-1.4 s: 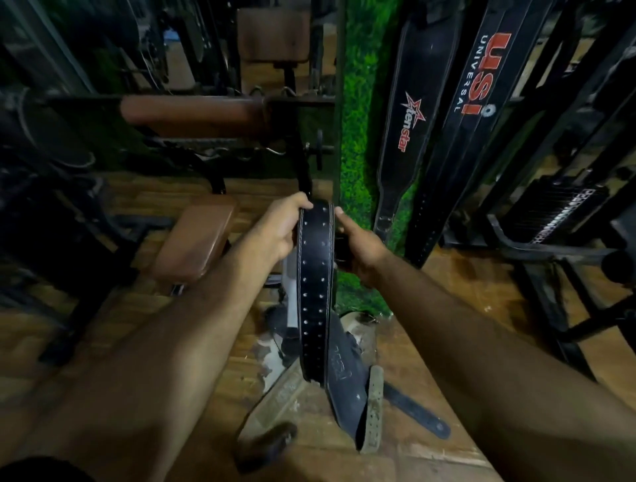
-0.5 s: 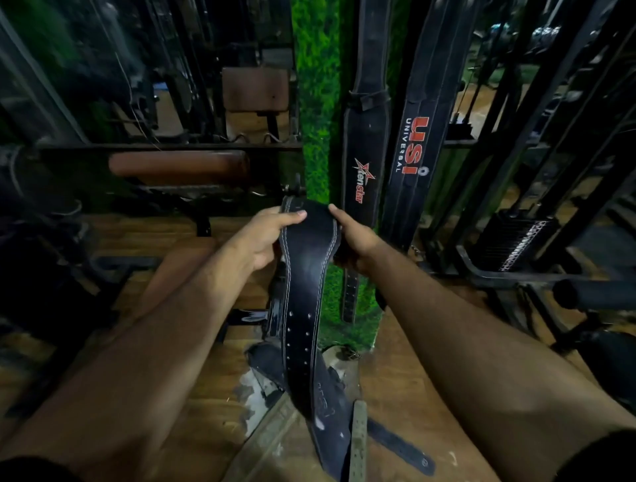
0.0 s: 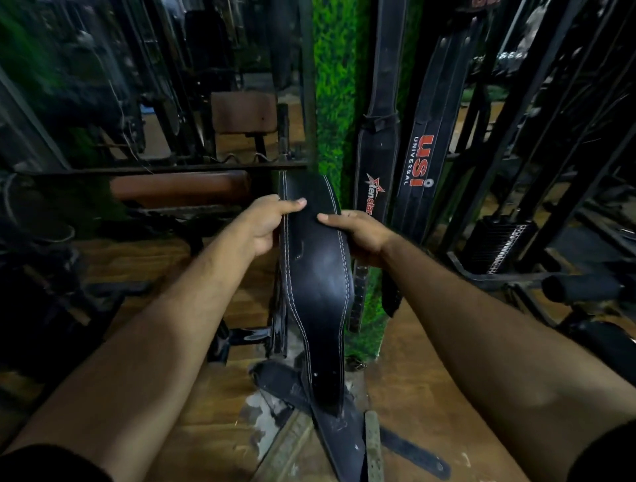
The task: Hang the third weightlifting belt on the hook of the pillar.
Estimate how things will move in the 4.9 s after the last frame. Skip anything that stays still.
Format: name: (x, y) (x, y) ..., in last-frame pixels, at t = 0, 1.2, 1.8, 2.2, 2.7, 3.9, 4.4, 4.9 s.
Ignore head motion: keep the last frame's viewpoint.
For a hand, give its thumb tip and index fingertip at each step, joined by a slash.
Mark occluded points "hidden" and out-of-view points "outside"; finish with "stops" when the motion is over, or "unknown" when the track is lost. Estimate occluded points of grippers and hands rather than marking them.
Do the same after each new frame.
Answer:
plain black weightlifting belt with white stitching: (317, 256) (383, 239) (439, 223) (436, 198) (404, 162) (388, 167) (392, 177) (389, 174)
left hand: (306, 206)/(309, 205) (386, 184)/(388, 168) (424, 127)/(429, 124) (427, 86)/(422, 96) (428, 32)/(405, 64) (373, 136)/(370, 128) outside outside
right hand: (319, 217)/(311, 228) (402, 109)/(388, 119) (424, 68)/(422, 77) (432, 21)/(439, 31) outside outside (392, 33)/(380, 58) (369, 60)/(374, 73)

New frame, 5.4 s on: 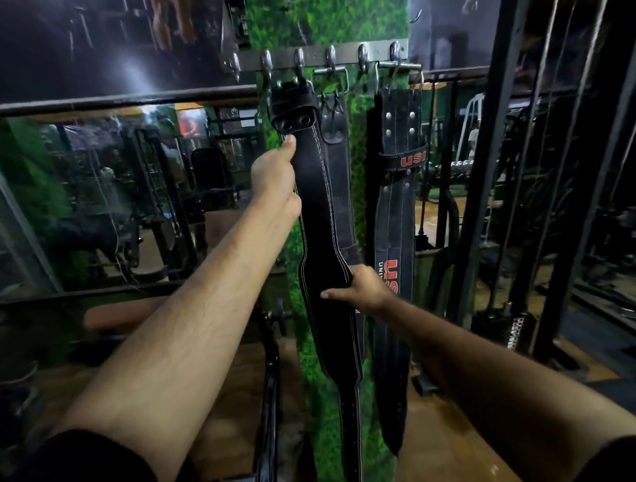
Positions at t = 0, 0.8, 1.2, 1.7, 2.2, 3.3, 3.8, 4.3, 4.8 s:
plain black weightlifting belt with white stitching: (330, 303) (324, 366) (341, 358) (384, 321) (370, 302) (371, 301) (367, 295) (363, 292) (368, 332)
left hand: (299, 142)/(303, 148) (314, 191)/(314, 185) (327, 128)/(322, 142) (346, 124)/(355, 128) (350, 68)/(352, 90) (369, 165)/(359, 163) (370, 267)/(368, 262) (369, 357)/(356, 358) (366, 412)/(354, 415)
right hand: (322, 298)/(327, 289) (327, 155)/(328, 165) (347, 161)/(351, 163) (369, 139)/(379, 128) (371, 88)/(374, 107) (375, 179)/(371, 186) (375, 275)/(374, 269) (375, 356)/(375, 349) (372, 406)/(387, 414)

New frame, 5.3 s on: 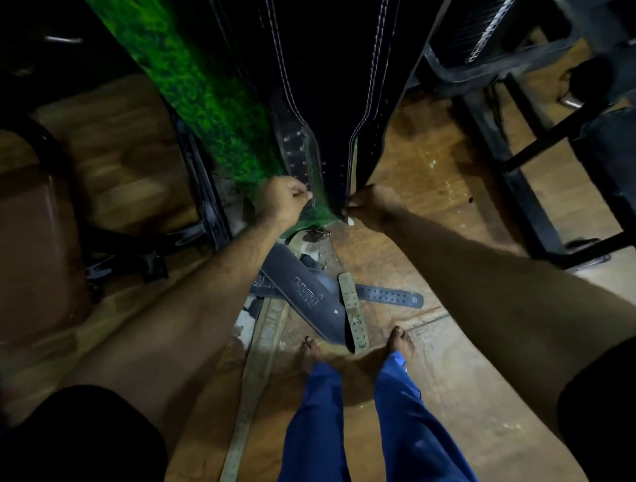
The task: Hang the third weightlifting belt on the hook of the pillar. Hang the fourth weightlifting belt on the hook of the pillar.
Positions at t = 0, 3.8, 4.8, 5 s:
black Iron Blast weightlifting belt: (264, 343) (174, 432) (174, 404) (136, 426)
left hand: (309, 195)/(306, 197) (155, 383)/(159, 374) (4, 262)/outside unknown
right hand: (343, 210)/(353, 207) (162, 341)/(167, 342) (83, 224)/(137, 214) unknown

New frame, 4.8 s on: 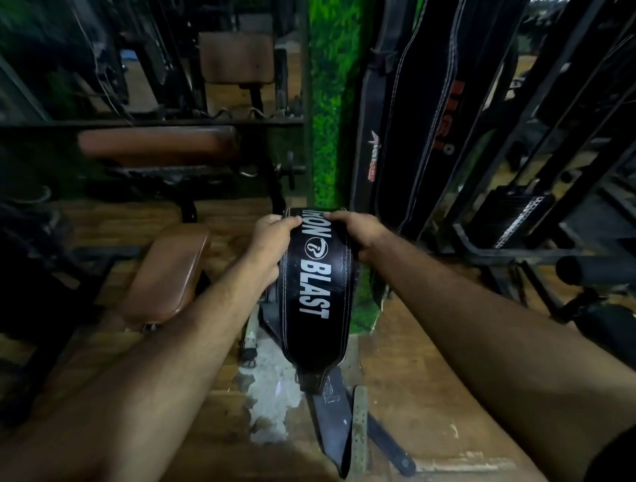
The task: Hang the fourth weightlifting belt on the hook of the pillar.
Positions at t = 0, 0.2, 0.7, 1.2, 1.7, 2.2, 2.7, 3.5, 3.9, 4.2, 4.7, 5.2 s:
black Iron Blast weightlifting belt: (316, 278) (332, 250) (375, 231) (379, 215) (352, 200) (362, 203) (401, 202) (402, 156) (385, 164) (388, 155) (403, 182) (385, 191)
left hand: (301, 221)/(298, 224) (313, 165)/(313, 172) (357, 61)/(350, 71) outside/(360, 9) outside outside outside outside (400, 81)/(396, 76) outside (402, 93)/(396, 98) outside
right hand: (320, 219)/(322, 226) (340, 198)/(338, 196) (396, 86)/(393, 83) (399, 14)/(393, 7) outside outside outside outside outside outside outside outside

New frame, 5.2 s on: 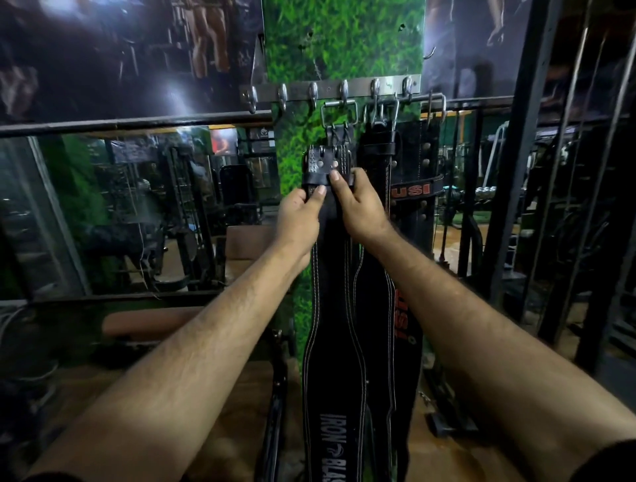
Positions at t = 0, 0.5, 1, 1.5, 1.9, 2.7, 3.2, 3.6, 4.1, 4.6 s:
black Iron Blast weightlifting belt: (335, 407) (330, 403) (333, 404) (343, 405) (332, 431) (305, 420) (330, 365) (330, 335) (318, 349) (328, 367)
left hand: (322, 191)/(328, 199) (303, 191)/(304, 199) (303, 190)/(311, 196) (306, 201)/(306, 206) (305, 218)/(308, 209) (296, 226)/(290, 213) (294, 144)/(299, 150) (300, 101)/(299, 116) (302, 143)/(308, 145) (320, 233)/(316, 237)
right hand: (332, 176)/(335, 190) (308, 301)/(318, 303) (303, 278)/(305, 271) (345, 372)/(346, 356) (350, 245)/(336, 244) (307, 204)/(312, 213) (316, 161)/(318, 160) (321, 111)/(332, 116) (322, 160)/(329, 153) (315, 240)/(333, 255)

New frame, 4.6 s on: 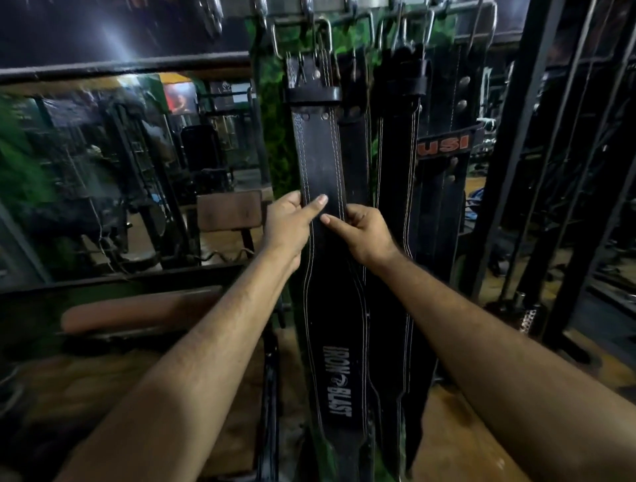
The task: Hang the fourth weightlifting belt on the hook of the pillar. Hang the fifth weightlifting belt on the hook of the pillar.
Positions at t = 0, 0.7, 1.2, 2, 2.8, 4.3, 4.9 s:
black Iron Blast weightlifting belt: (337, 358) (326, 346) (335, 359) (333, 347) stops
left hand: (324, 206)/(321, 211) (330, 359)/(321, 359) (338, 422)/(325, 418) outside outside outside (285, 437)/(302, 452)
right hand: (318, 216)/(339, 232) (329, 362)/(333, 354) (338, 427)/(343, 410) outside outside outside (320, 480)/outside

